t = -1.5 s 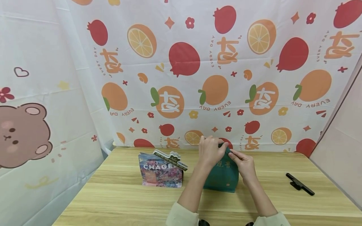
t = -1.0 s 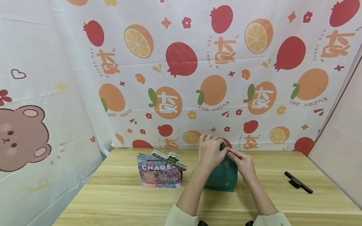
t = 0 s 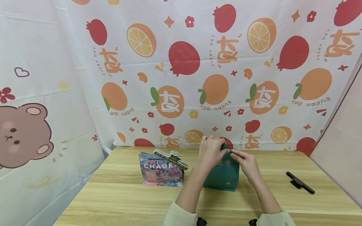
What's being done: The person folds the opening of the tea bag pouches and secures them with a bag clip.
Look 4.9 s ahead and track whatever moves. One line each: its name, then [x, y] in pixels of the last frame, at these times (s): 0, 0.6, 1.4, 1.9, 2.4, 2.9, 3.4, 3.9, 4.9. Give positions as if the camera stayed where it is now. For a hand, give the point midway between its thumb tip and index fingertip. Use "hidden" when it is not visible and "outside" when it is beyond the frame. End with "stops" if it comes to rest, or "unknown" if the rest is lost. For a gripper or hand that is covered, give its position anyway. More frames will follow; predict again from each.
right hand: [221, 153] [223, 156] [224, 157] [225, 158] [226, 159] [227, 160] [226, 160] [230, 156] [250, 157]

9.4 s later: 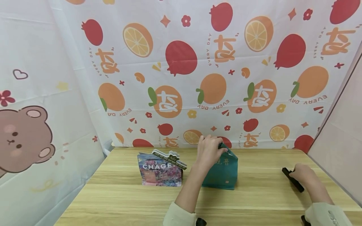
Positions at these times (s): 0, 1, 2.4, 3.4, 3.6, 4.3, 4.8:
black bag clip: hidden hidden [257, 157] [248, 150] [246, 149] [245, 147] [243, 145]

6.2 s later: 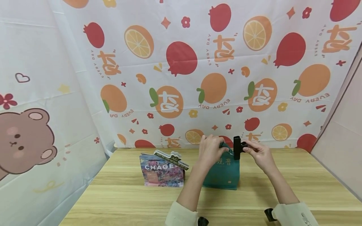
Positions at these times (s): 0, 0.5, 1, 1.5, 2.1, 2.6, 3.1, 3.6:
right hand: [235, 144] [234, 145] [232, 145] [232, 145] [230, 145] [229, 145] [227, 146] [226, 147]

